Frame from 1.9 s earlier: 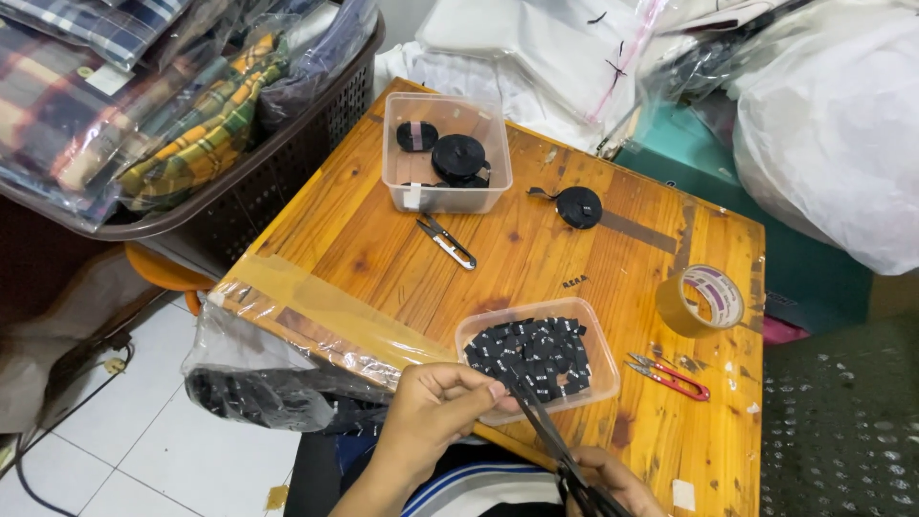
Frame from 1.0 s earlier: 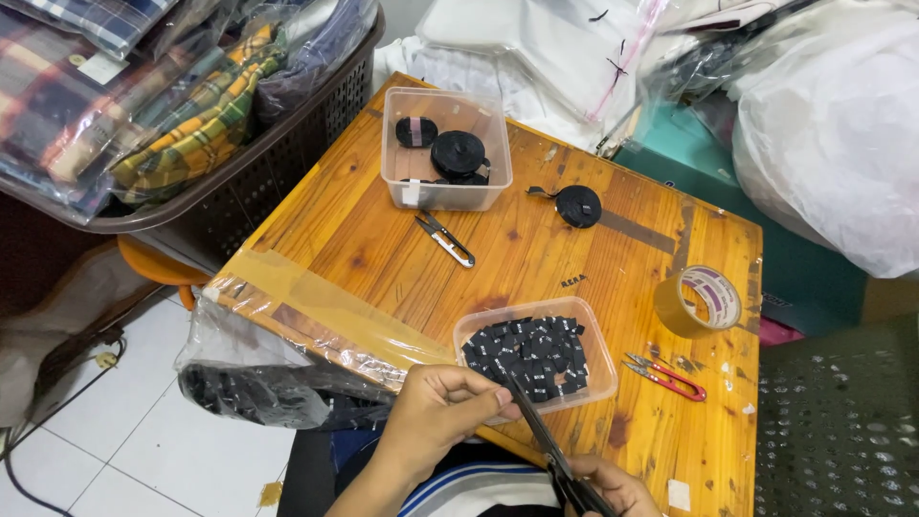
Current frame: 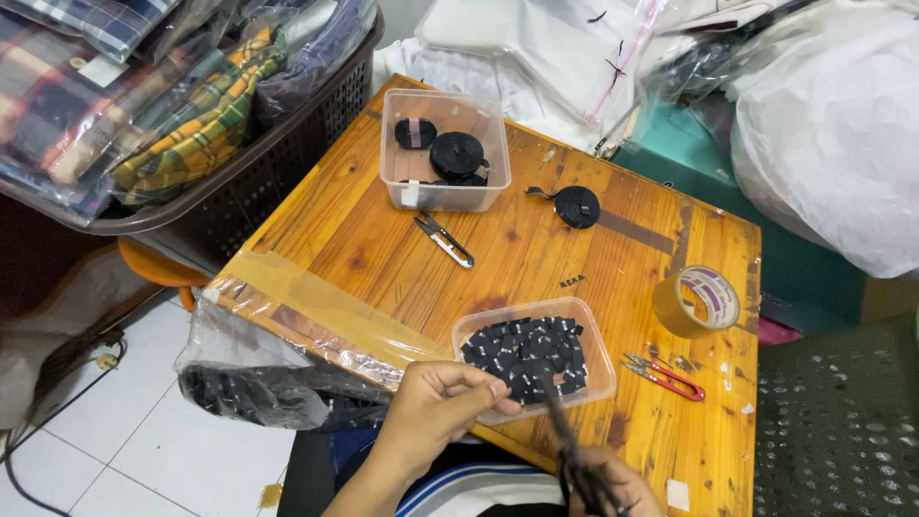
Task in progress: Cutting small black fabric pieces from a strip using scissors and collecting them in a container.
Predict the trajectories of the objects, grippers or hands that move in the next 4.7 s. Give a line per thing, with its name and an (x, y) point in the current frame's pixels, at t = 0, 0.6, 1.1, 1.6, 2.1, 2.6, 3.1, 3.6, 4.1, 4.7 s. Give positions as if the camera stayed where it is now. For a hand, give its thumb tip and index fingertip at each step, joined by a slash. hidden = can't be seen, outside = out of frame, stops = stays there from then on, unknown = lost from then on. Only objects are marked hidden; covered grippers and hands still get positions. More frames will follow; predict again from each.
large black scissors: (572, 454) (600, 403) (618, 430) (557, 461) (551, 456) (546, 457) (547, 458) (603, 415) (635, 408) (549, 460)
black fabric label strip: (513, 392) (551, 461) (512, 407) (502, 393) (500, 384) (497, 383) (498, 383) (546, 458) (542, 444) (489, 382)
left hand: (502, 385)/(509, 398) (556, 469)/(549, 479) (512, 415)/(517, 420) (484, 382)/(496, 385) (493, 384)/(498, 396) (493, 386)/(496, 399) (493, 385)/(500, 394) (550, 465)/(545, 481) (532, 448)/(531, 457) (477, 380)/(484, 381)
right hand: (589, 469)/(577, 450) (551, 465)/(599, 387) (612, 408)/(587, 454) (544, 486)/(535, 467) (577, 502)/(522, 454) (560, 501)/(517, 446) (553, 503)/(525, 446) (544, 466)/(579, 396) (581, 444)/(610, 394) (546, 489)/(527, 467)

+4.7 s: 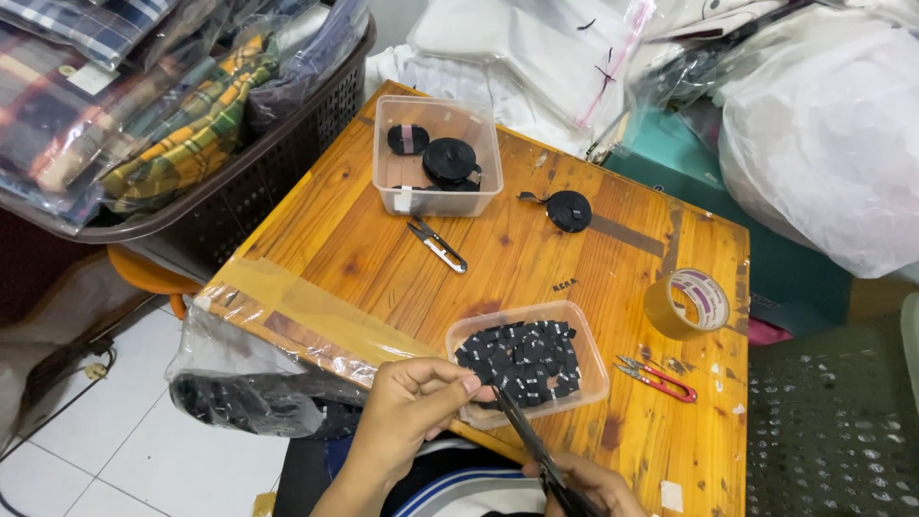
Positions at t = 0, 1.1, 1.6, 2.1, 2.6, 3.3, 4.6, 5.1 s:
large black scissors: (546, 462) (549, 464) (547, 463) (546, 462) (545, 463) (609, 420) hidden (564, 472)
black fabric label strip: (485, 385) (498, 391) (496, 387) (494, 384) (494, 383) (542, 457) (519, 408) (515, 406)
left hand: (473, 382)/(480, 384) (493, 393)/(501, 398) (492, 391)/(500, 397) (490, 391)/(499, 396) (491, 386)/(502, 395) (538, 456)/(536, 466) (513, 409)/(522, 422) (513, 413)/(521, 422)
right hand: (544, 491)/(524, 470) (573, 510)/(524, 471) (560, 496)/(519, 460) (556, 492)/(516, 459) (553, 490)/(515, 462) (545, 466)/(582, 408) unknown

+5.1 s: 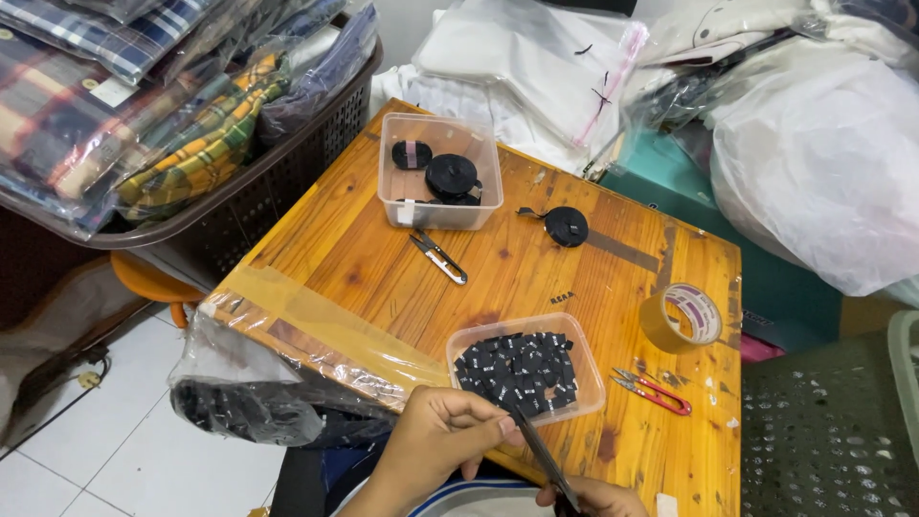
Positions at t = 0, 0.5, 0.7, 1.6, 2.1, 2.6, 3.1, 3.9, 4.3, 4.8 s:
large black scissors: (561, 485) (557, 486) (556, 487) (614, 416) (638, 438) (563, 473) (551, 463) (568, 447) (585, 444) (605, 417)
black fabric label strip: (514, 415) (511, 415) (511, 414) (542, 451) (523, 420) (504, 396) (504, 394) (504, 401) (537, 446) (539, 439)
left hand: (512, 423)/(520, 431) (511, 420)/(518, 433) (510, 415)/(518, 431) (539, 459)/(535, 463) (510, 427)/(514, 433) (490, 393)/(498, 398) (499, 396)/(508, 406) (497, 396)/(503, 403) (534, 445)/(531, 458) (525, 443)/(527, 450)

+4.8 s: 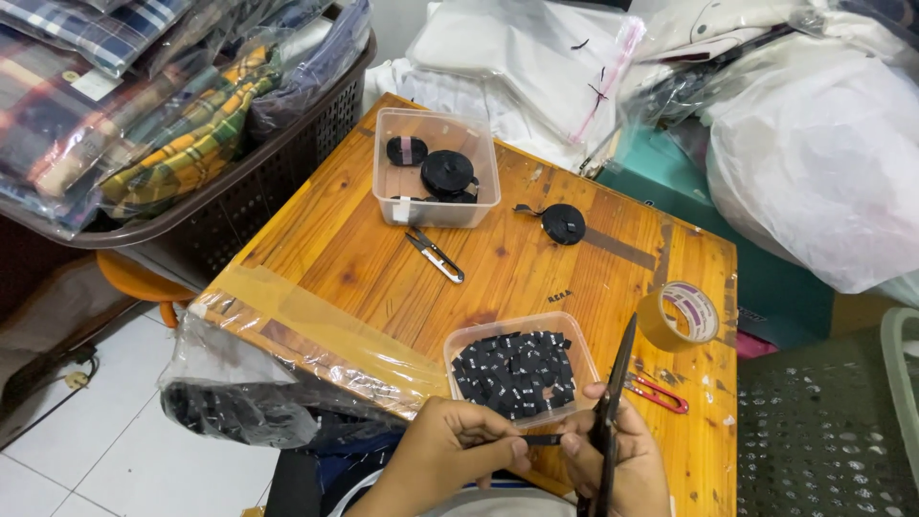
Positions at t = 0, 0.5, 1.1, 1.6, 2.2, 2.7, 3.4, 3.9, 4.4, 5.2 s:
large black scissors: (606, 416) (572, 448) (538, 479) (533, 475) (530, 469) (529, 472) (569, 450) (597, 442) (573, 483) (544, 474)
black fabric label strip: (540, 439) (495, 393) (488, 397) (483, 392) (486, 396) (485, 395) outside (538, 475) (495, 407) (500, 387)
left hand: (527, 445)/(529, 452) (482, 396)/(491, 396) (478, 396)/(490, 410) (475, 392)/(485, 409) (488, 401)/(493, 413) (484, 398)/(489, 412) (542, 485)/(541, 499) (531, 474)/(527, 483) (488, 408)/(489, 411) (489, 384)/(500, 383)

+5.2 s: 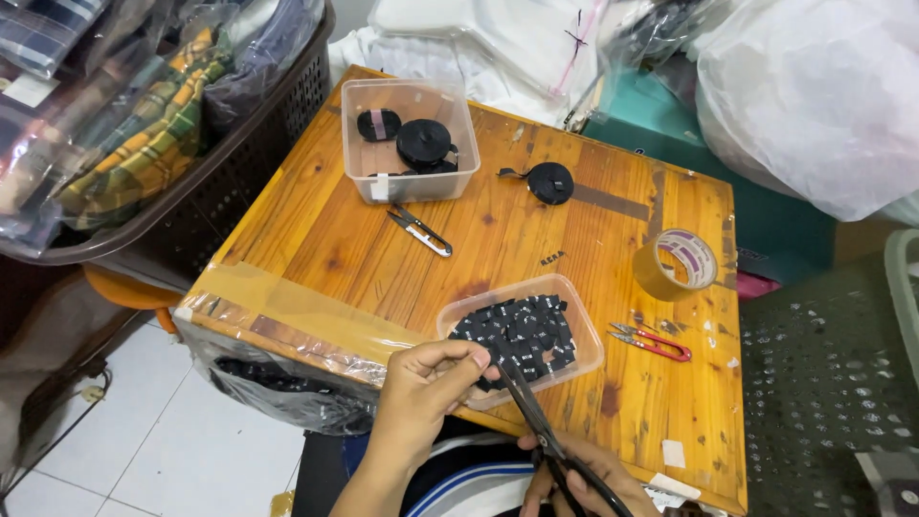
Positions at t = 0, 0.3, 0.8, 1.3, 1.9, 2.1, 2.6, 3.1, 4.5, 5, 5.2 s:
large black scissors: (547, 438) (548, 438) (546, 440) (544, 443) (544, 443) (544, 440) (570, 426) (600, 414) hidden (549, 459) (549, 459)
black fabric label strip: (494, 358) (497, 360) (496, 369) (493, 363) (493, 360) (493, 358) (434, 384) (526, 450) (491, 388) stops
shallow clear container of black fabric pieces: (520, 339) (520, 339) (520, 339) (520, 339) (520, 339) (520, 339) (515, 348) (497, 355) stops
left hand: (483, 356)/(494, 354) (490, 361)/(502, 369) (490, 373)/(494, 377) (490, 370)/(497, 371) (491, 366)/(495, 365) (489, 362)/(493, 363) (466, 378)/(470, 386) (511, 431)/(514, 441) (477, 382)/(485, 388) (490, 386)/(496, 398) (490, 387)/(497, 396)
right hand: (567, 473)/(520, 441) (563, 473)/(519, 438) (558, 474)/(521, 445) (552, 471)/(518, 445) (550, 467)/(518, 450) (551, 466)/(518, 448) (589, 429)/(535, 430) (555, 456)/(572, 408) unknown

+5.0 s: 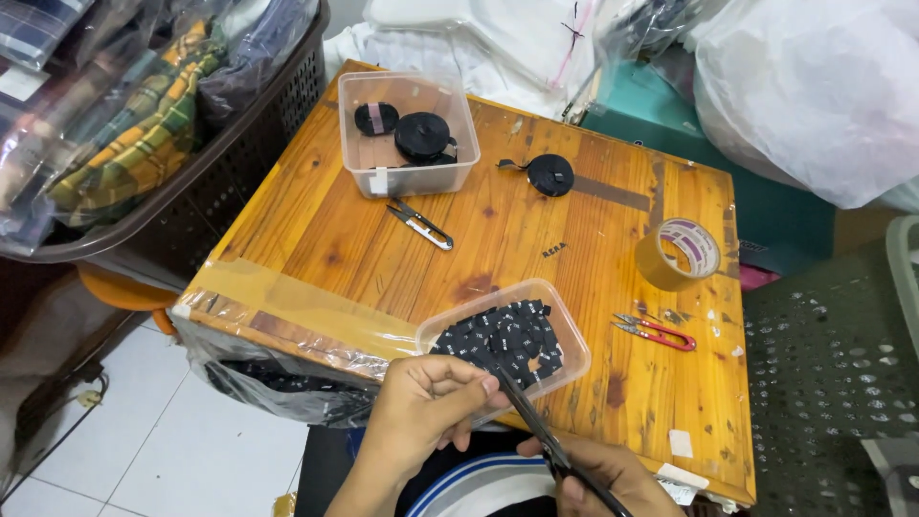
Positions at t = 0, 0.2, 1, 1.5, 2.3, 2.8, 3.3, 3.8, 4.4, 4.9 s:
large black scissors: (554, 452) (554, 452) (590, 430) (621, 419) (578, 455) (569, 460) (562, 453) (560, 450) (609, 404) (646, 400)
black fabric label strip: (497, 378) (496, 378) (531, 417) (553, 442) (495, 380) (503, 390) (507, 388) (504, 386) (465, 416) (556, 432)
left hand: (494, 379)/(501, 391) (494, 381)/(501, 390) (504, 394)/(510, 407) (550, 445)/(552, 455) (479, 379)/(491, 382) (496, 395)/(509, 400) (504, 397)/(517, 401) (503, 390)/(516, 401) (517, 419)/(523, 425) (548, 451)/(552, 455)
right hand: (554, 479)/(518, 457) (553, 474)/(521, 459) (581, 471)/(550, 427) (562, 435)/(599, 404) (588, 492)/(549, 467) (573, 485)/(538, 473) (564, 475)/(535, 476) (554, 469)/(535, 475) (597, 468)/(568, 403) (574, 431)/(603, 392)

